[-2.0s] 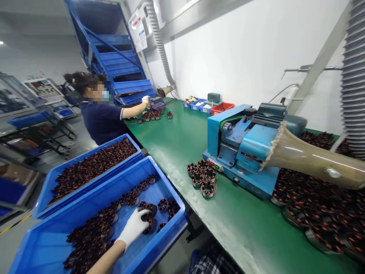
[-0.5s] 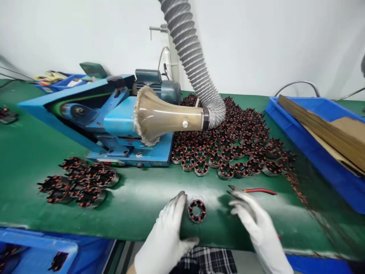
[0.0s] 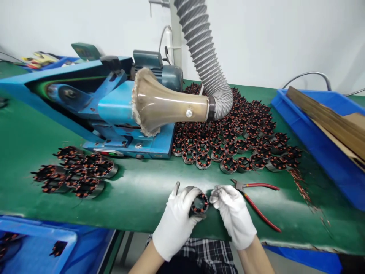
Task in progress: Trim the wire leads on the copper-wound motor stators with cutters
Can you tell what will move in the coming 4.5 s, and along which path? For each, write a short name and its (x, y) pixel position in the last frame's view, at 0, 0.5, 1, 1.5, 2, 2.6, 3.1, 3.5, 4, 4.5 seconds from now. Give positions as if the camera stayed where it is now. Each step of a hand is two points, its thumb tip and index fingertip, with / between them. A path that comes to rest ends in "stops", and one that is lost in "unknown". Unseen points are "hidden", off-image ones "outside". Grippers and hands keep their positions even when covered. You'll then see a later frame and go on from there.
copper-wound motor stator: (199, 203) (201, 206) (206, 208) (206, 203) (206, 202) (206, 202) (206, 200) (203, 207) (203, 214) (208, 218)
left hand: (199, 211)/(202, 193) (199, 210)/(203, 189) (217, 239)/(209, 179) (210, 210)/(212, 203) (210, 209)/(213, 207) (209, 207)/(212, 209) (208, 209)/(211, 210) (207, 214)/(210, 197) (206, 222)/(210, 199) (208, 244)/(219, 230)
right hand: (223, 190)/(221, 190) (210, 218)/(202, 214) (213, 216)/(203, 190) (214, 206)/(216, 217) (238, 200)/(234, 198) (245, 208)/(243, 203) (222, 210)/(214, 209) (220, 210)/(211, 207) (227, 213)/(219, 216) (229, 216)/(229, 229)

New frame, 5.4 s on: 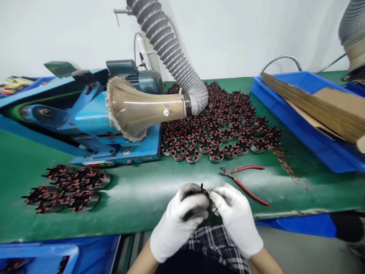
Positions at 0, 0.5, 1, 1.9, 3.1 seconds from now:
red-handled wire cutters: (240, 177) (240, 177) (241, 183) (243, 206) (266, 177)
left hand: (198, 212)/(205, 203) (194, 212)/(196, 191) (204, 198)/(206, 201) (206, 200)/(207, 204) (213, 212)/(207, 176)
right hand: (211, 193)/(211, 200) (227, 191)/(222, 196) (235, 184)/(243, 178) (236, 205)/(233, 206) (212, 183)/(202, 182)

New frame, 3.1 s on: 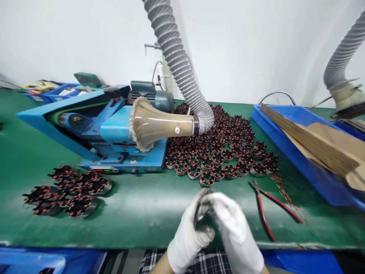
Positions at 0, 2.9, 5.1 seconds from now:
copper-wound motor stator: (204, 213) (228, 236) (207, 178)
copper-wound motor stator: (82, 206) (82, 206) (131, 201)
left hand: (215, 230)/(210, 194) (231, 235)/(231, 237) (148, 212)/(153, 206)
right hand: (216, 201)/(206, 199) (267, 254)/(253, 249) (220, 197)/(212, 199)

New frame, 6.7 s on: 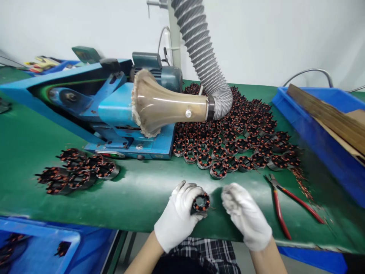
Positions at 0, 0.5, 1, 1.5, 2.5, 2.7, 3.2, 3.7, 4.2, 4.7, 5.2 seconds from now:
copper-wound motor stator: (201, 202) (198, 199) (195, 197) (198, 201) (209, 197) (212, 196) (219, 197) (223, 200) (219, 212) (245, 245) (244, 243)
left hand: (200, 212)/(203, 191) (200, 204)/(203, 183) (206, 209)/(205, 190) (207, 211)/(206, 192) (209, 209)/(215, 199) (212, 208)/(213, 205) (210, 205)/(214, 205) (209, 206)/(214, 205) (203, 215)/(202, 188) (204, 226)/(217, 211) (213, 230)/(219, 214)
right hand: (235, 187)/(233, 191) (206, 203)/(209, 210) (224, 195)/(228, 202) (220, 202)/(208, 196) (215, 203)/(214, 214) (215, 201)/(221, 218) (222, 205)/(219, 203) (220, 207)/(214, 205) (227, 205)/(212, 198) (227, 204)/(227, 219) (231, 208)/(228, 217)

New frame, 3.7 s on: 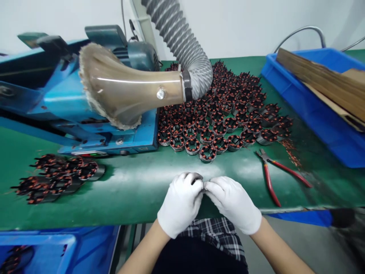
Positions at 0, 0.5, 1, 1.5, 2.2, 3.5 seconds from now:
copper-wound motor stator: (198, 185) (190, 189) (192, 202) (196, 200) (195, 197) (202, 192)
red-handled wire cutters: (274, 170) (274, 170) (274, 170) (274, 170) (274, 170) (309, 175)
left hand: (200, 190)/(204, 188) (195, 199)/(191, 174) (193, 210)/(203, 195) (201, 213)/(204, 197) (192, 197)/(199, 184) (203, 190)/(204, 192)
right hand: (210, 189)/(204, 188) (215, 187)/(201, 182) (213, 186)/(214, 200) (216, 190)/(215, 198) (203, 186)/(206, 197) (274, 167)/(279, 163)

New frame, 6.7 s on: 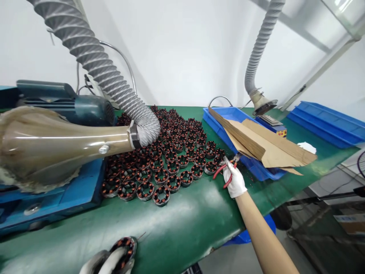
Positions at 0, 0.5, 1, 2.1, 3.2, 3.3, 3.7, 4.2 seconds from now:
copper-wound motor stator: hidden hidden (161, 231) (182, 174) hidden hidden hidden hidden
red-handled wire cutters: (228, 169) (216, 159) (211, 154) (226, 183) (284, 207) (292, 212) (289, 192) (283, 198)
right hand: (227, 161)/(227, 161) (217, 148)/(215, 149) (213, 143)/(211, 144) (222, 173)/(219, 171) (287, 201)/(279, 199) (294, 204)/(285, 202) (296, 184)/(295, 182) (285, 187)/(276, 183)

